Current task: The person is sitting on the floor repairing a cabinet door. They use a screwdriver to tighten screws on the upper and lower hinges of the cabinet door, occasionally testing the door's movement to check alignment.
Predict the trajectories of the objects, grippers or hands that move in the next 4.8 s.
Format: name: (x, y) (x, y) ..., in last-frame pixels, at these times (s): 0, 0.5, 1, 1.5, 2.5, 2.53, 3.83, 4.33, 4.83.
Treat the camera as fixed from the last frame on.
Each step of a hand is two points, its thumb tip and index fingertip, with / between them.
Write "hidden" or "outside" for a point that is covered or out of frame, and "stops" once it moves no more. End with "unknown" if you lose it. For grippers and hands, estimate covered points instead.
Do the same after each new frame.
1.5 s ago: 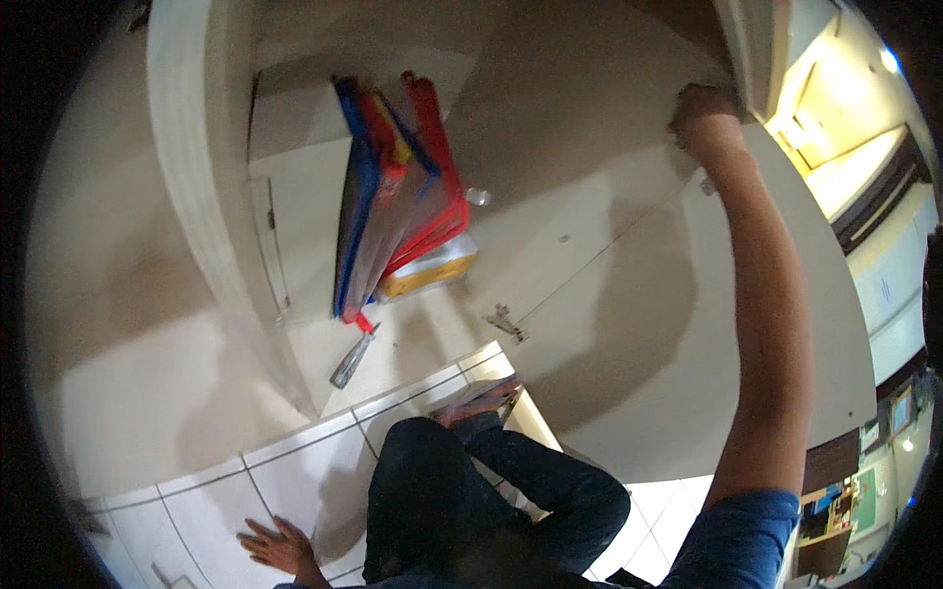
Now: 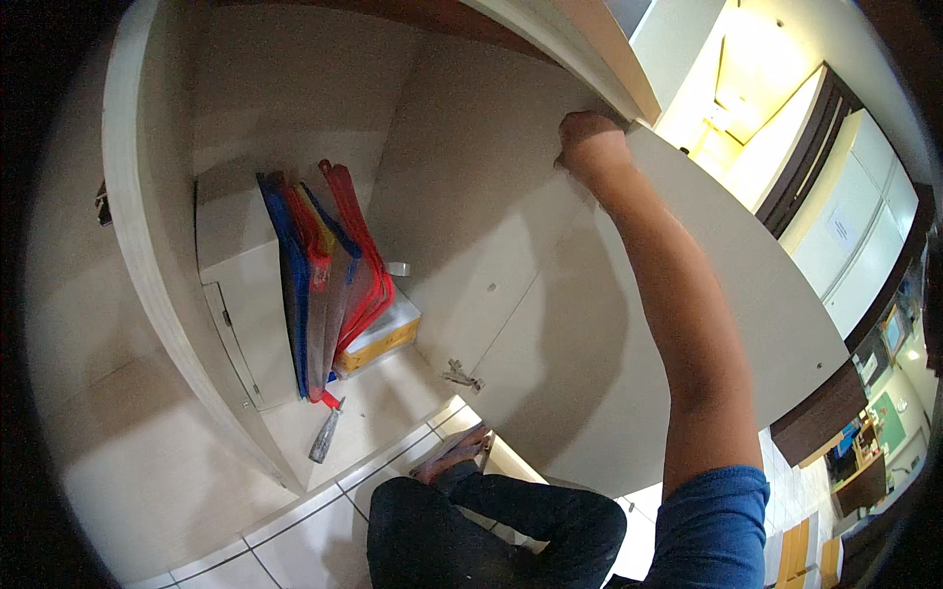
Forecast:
right hand: (566, 158)/(571, 144) (555, 162)/(566, 146) (566, 151)/(564, 149) (559, 154)/(566, 151) (605, 157)/(597, 148) (606, 157)/(597, 148) (625, 148)/(619, 141) (629, 145)/(625, 139) (620, 153)/(619, 142)

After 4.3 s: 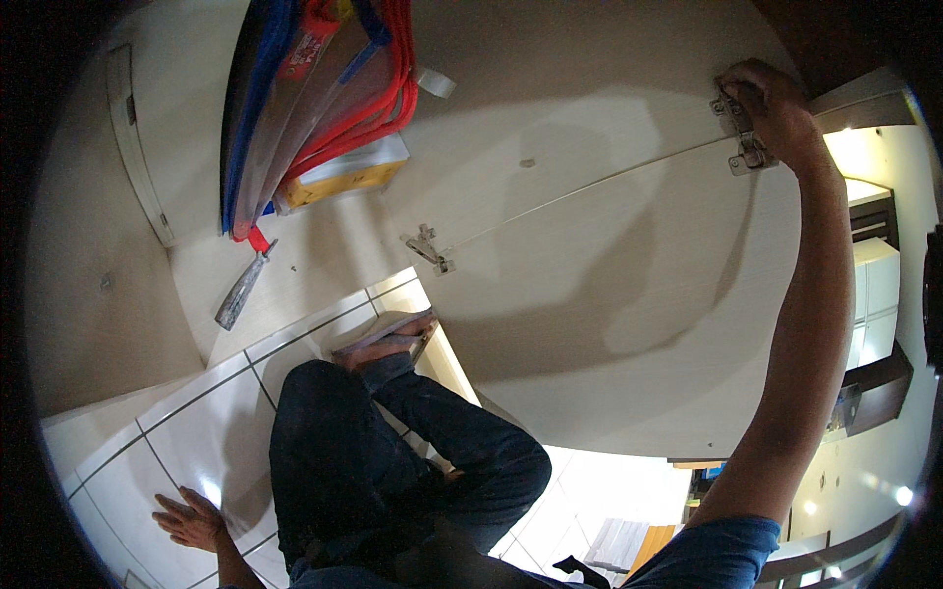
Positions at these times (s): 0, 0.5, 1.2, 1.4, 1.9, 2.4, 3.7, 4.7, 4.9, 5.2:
right hand: (739, 81)/(733, 74) (727, 82)/(727, 73) (732, 75)/(730, 63) (737, 65)/(736, 62) (723, 82)/(721, 75) (726, 88)/(725, 78) (709, 77)/(713, 70) (688, 71)/(700, 56) (686, 74)/(696, 58) (688, 71)/(700, 64)

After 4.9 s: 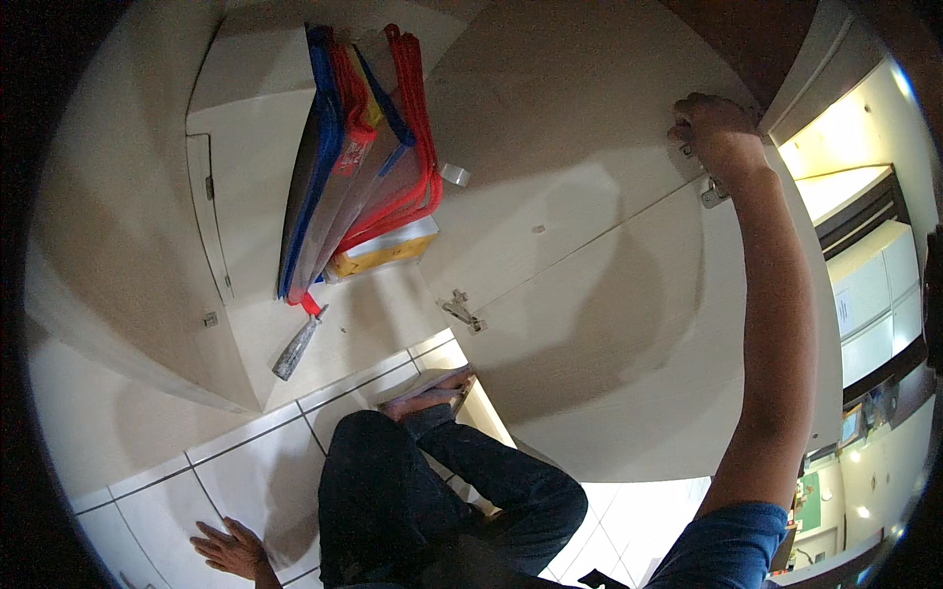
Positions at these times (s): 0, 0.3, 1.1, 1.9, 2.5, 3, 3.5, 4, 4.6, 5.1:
right hand: (673, 132)/(682, 113) (675, 129)/(686, 117) (675, 129)/(682, 114) (782, 178)/(773, 162) (753, 157)/(751, 142) (709, 126)/(700, 121) (697, 118)/(693, 114) (692, 113)/(684, 109) (684, 113)/(676, 98) (700, 110)/(697, 99)

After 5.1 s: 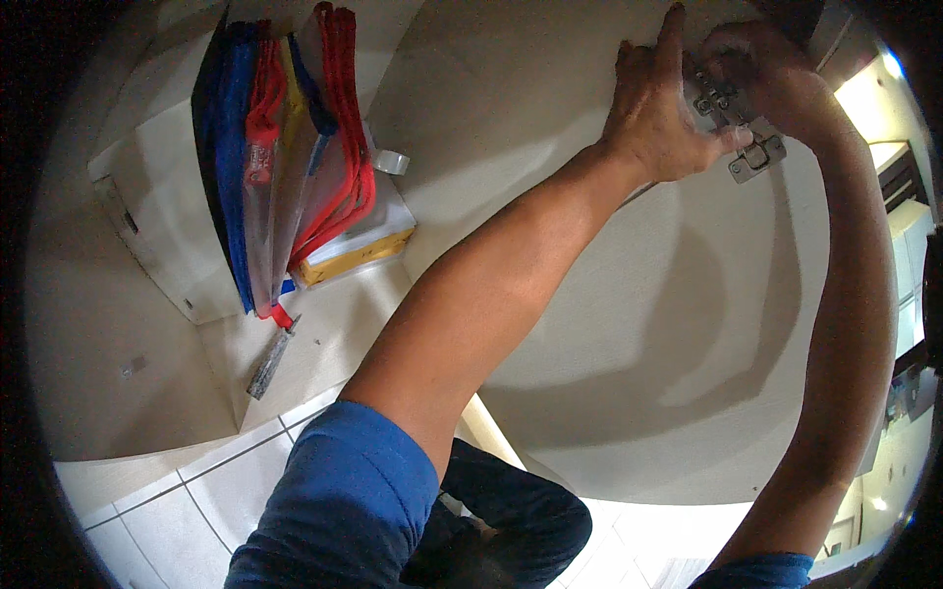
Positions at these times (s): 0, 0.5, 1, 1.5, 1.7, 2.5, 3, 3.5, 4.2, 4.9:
left hand: (746, 130)/outside (742, 128)/outside (745, 127)/outside (755, 138)/outside (745, 136)/outside (749, 139)/(691, 2) (750, 146)/(706, 12) (740, 139)/(696, 7) (732, 137)/(684, 4) (734, 140)/(697, 11)
right hand: (724, 63)/(718, 50) (705, 65)/(695, 55) (713, 69)/(718, 43) (725, 73)/(732, 49) (718, 85)/(723, 65) (704, 60)/(727, 46) (716, 73)/(737, 61) (711, 73)/(710, 60) (704, 78)/(703, 65) (716, 86)/(712, 65)

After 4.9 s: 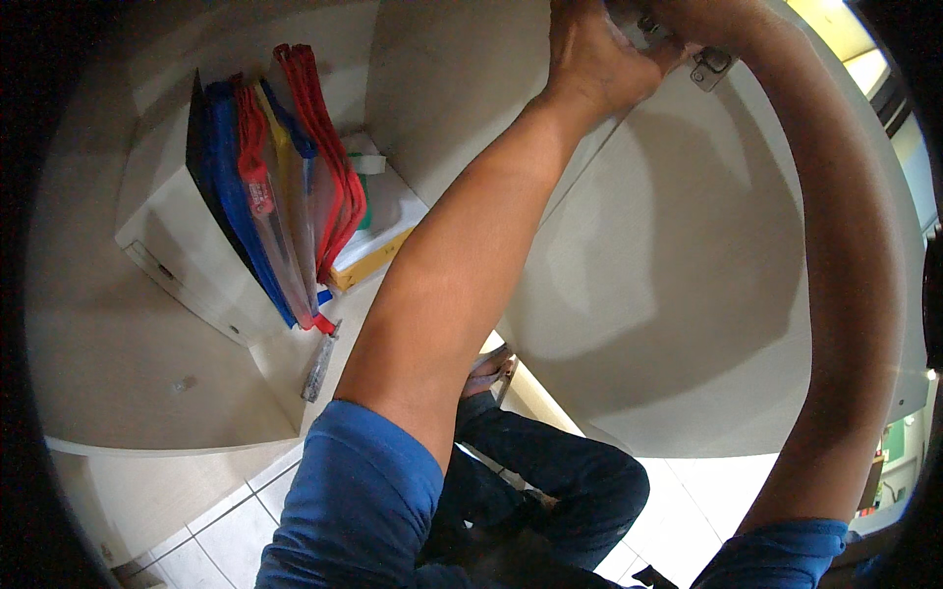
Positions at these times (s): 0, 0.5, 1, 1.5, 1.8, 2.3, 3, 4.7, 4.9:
right hand: outside outside (641, 1)/outside outside outside outside outside (675, 9)/outside (758, 15)/outside

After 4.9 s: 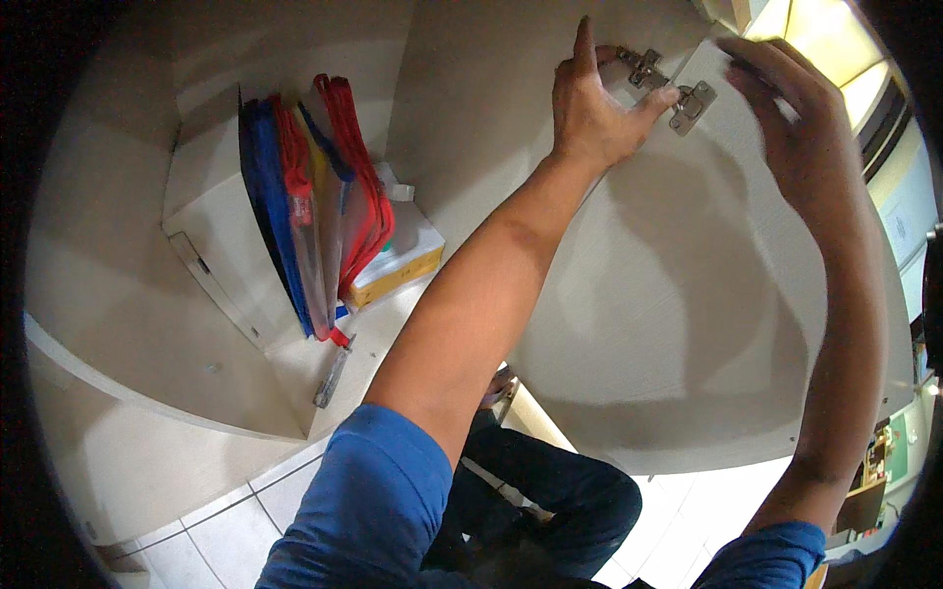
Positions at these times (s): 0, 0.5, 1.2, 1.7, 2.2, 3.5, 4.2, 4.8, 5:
off-white cabinet door: (700, 290) (713, 288) (717, 294) (699, 294) (697, 306) (688, 327) (702, 328) stops
left hand: (674, 101)/(585, 28) (677, 103)/(596, 19) (677, 110)/(601, 9) (677, 96)/outside (672, 86)/outside (692, 93)/outside (711, 100)/outside stops
right hand: (741, 73)/(729, 50) (852, 452)/(863, 433) (835, 467)/(854, 467) (847, 462)/(859, 452) (838, 462)/(853, 457) (834, 470)/(836, 474) (829, 451)/(834, 454) stops

